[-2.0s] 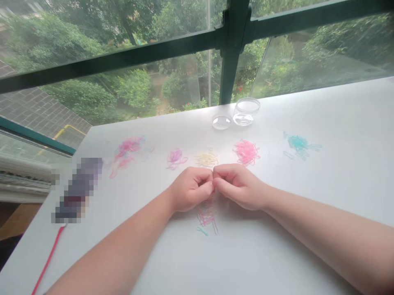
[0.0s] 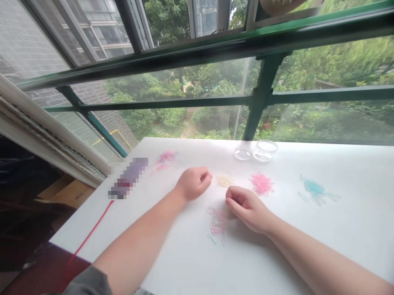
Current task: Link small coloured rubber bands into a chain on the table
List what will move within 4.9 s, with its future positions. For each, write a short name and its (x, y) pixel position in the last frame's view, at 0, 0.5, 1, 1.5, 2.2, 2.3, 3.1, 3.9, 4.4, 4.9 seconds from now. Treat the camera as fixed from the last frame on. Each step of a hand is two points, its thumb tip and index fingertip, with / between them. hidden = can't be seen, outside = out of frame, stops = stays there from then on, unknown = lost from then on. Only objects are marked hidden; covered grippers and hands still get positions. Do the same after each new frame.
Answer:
small purple rubber band: (211, 177) (198, 174) hidden hidden hidden hidden hidden hidden hidden hidden
left hand: (210, 177)/(205, 185) (197, 175)/(194, 178) (192, 171)/(192, 171) (207, 197)/(209, 192) (219, 208)/(222, 209) (221, 208)/(223, 209) (230, 207)/(225, 206) (222, 210)/(215, 207) (225, 210)/(220, 207) (224, 210)/(220, 208)
right hand: (227, 202)/(234, 207) (227, 201)/(232, 206) (229, 201)/(233, 206) (234, 216)/(228, 212) (230, 215)/(229, 215) (230, 214)/(230, 213) (232, 208)/(235, 209) (234, 209)/(235, 213) (235, 212)/(234, 214) (237, 214)/(237, 215)

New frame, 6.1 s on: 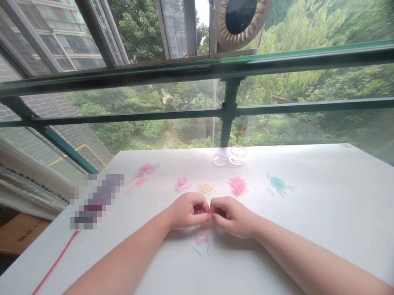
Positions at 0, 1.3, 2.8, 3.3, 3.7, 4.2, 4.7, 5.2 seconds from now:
small yellow rubber band: (211, 216) (210, 213) (200, 191) (202, 191) (203, 188) hidden hidden hidden
left hand: (209, 219)/(206, 217) (206, 214)/(205, 215) (200, 191)/(196, 193) (201, 192)/(199, 193) (203, 188)/(201, 189) (197, 183)/(199, 184) (205, 203)/(205, 203) (206, 208)/(207, 209)
right hand: (218, 218)/(218, 219) (216, 214)/(218, 217) (216, 215)/(219, 216) (216, 216)/(220, 217) (217, 216)/(220, 217) (216, 214)/(217, 217) (215, 228)/(211, 223) (213, 218)/(214, 219)

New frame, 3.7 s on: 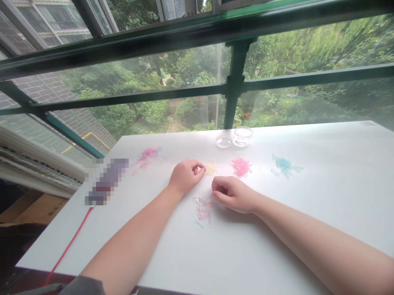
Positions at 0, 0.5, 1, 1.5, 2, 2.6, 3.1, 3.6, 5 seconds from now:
left hand: (204, 170)/(203, 171) (199, 165)/(201, 166) (207, 184)/(207, 184) (208, 188)/(209, 189) (207, 186)/(210, 190) (211, 193)/(208, 194) (204, 182)/(204, 182) (214, 200)/(204, 197) (212, 191)/(206, 196)
right hand: (219, 196)/(221, 196) (217, 194)/(218, 196) (217, 205)/(213, 202) (215, 197)/(215, 198) (215, 195)/(216, 197) (217, 193)/(217, 195) (220, 200)/(230, 200) (222, 203)/(233, 203) (217, 201)/(227, 202)

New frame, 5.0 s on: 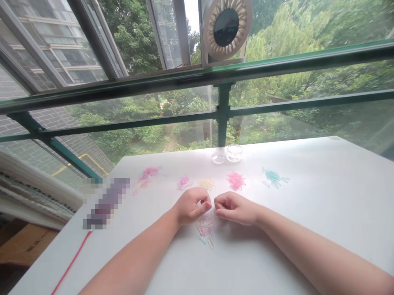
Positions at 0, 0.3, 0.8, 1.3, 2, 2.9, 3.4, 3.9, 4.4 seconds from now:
small pink rubber band: (214, 207) (214, 208) (215, 207) (214, 205) (213, 198) (214, 202) (215, 200) (223, 187) hidden
left hand: (212, 204)/(207, 210) (215, 205)/(210, 211) (214, 202)/(208, 209) (205, 192)/(204, 201) (210, 198)/(212, 200) (214, 202)/(212, 200) (213, 202)/(211, 200) (208, 196)/(210, 194) (206, 188)/(205, 187)
right hand: (217, 214)/(227, 215) (216, 213)/(225, 213) (216, 212)/(221, 212) (217, 209)/(215, 209) (219, 198)/(215, 201) (214, 202)/(217, 203) (216, 201)/(219, 202) (223, 187)/(225, 190) (217, 202)/(223, 205)

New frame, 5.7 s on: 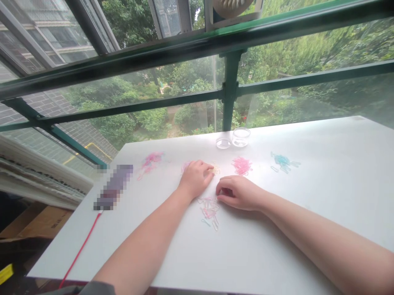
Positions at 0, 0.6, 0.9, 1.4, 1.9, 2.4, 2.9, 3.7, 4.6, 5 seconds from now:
small pale rubber band: hidden hidden hidden hidden hidden hidden (214, 198) (217, 193) (218, 189) (219, 186)
left hand: (212, 174)/(213, 170) (208, 170)/(209, 170) (207, 168)/(207, 166) (185, 168)/(185, 163) (179, 171)/(186, 163) (192, 174)/(200, 175) (199, 180)/(207, 182) (212, 195)/(214, 194) (214, 190)/(214, 191) (219, 187)/(216, 189)
right hand: (222, 198)/(220, 198) (222, 197)/(221, 197) (222, 198)/(221, 198) (222, 197)/(221, 198) (222, 196)/(221, 198) (223, 205)/(220, 200) (221, 201)/(217, 200) (224, 194)/(222, 196) (223, 193)/(222, 194) (220, 190)/(223, 192)

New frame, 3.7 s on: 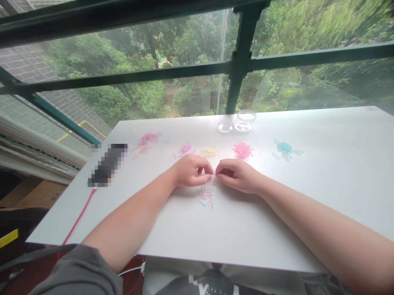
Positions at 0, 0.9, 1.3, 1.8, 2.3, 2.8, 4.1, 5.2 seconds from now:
small pale rubber band: (214, 175) (215, 172) (217, 169) (217, 167) (218, 168) (217, 168) (216, 170) (215, 173)
left hand: (209, 178)/(211, 177) (211, 172)/(211, 174) (217, 170)/(214, 172) (215, 166)/(213, 167) (215, 169)/(212, 167) (214, 168)/(212, 167) (212, 170)/(210, 172) (210, 175)/(212, 176)
right hand: (222, 177)/(219, 179) (220, 176)/(219, 177) (218, 172)/(220, 175) (222, 171)/(222, 171) (223, 170)/(224, 171) (223, 172)/(224, 173) stops

